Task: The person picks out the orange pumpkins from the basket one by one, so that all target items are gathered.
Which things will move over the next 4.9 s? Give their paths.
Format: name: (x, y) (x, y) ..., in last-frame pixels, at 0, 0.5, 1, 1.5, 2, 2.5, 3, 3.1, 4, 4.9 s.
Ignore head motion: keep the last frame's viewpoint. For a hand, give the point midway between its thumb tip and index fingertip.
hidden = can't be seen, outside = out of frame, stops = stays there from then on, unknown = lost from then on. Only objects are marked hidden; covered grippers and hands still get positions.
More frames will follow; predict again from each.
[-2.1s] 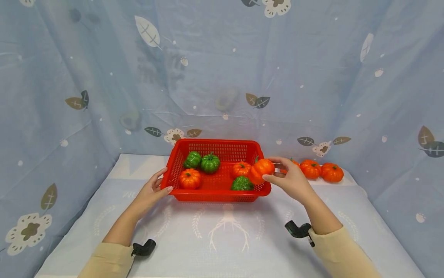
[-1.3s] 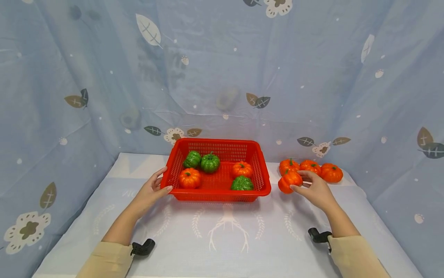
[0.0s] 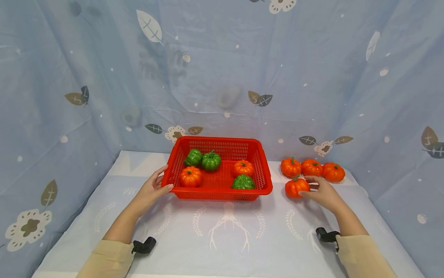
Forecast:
right hand: (299, 186) (302, 190) (300, 186) (301, 186) (302, 178) (275, 165) (242, 162) (240, 162) (237, 165) (235, 164)

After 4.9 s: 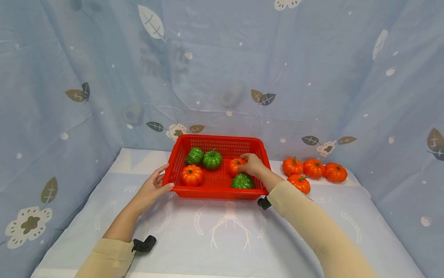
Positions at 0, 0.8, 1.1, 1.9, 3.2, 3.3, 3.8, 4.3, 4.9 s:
orange pumpkin: (238, 167) (243, 161) (255, 161) (298, 166) (322, 184) stops
right hand: (236, 163) (242, 157) (253, 156) (300, 162) (326, 180) (326, 181) (324, 182) (325, 182) (314, 171)

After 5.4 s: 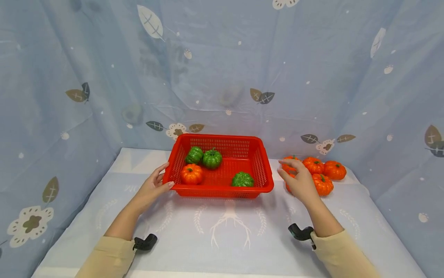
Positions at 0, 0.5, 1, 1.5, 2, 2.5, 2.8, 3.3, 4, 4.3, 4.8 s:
orange pumpkin: (191, 175) (191, 175) (191, 175) (191, 175) (191, 175) (191, 175) (191, 174) (196, 169) (221, 161) (244, 158) (292, 159)
right hand: (277, 166) (239, 163) (213, 157) (197, 158) (192, 164) (191, 168) (190, 168) (195, 162) (223, 156) (248, 152) (298, 154)

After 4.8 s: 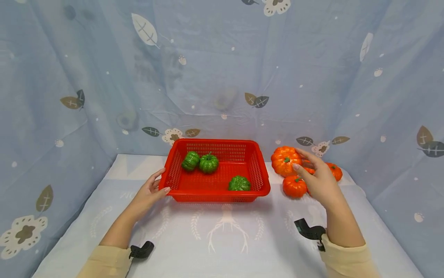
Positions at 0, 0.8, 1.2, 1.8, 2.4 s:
orange pumpkin: (287, 161) (338, 174) (344, 183) (341, 190) (341, 189)
right hand: (292, 157) (347, 171) (353, 180) (351, 187) (350, 186)

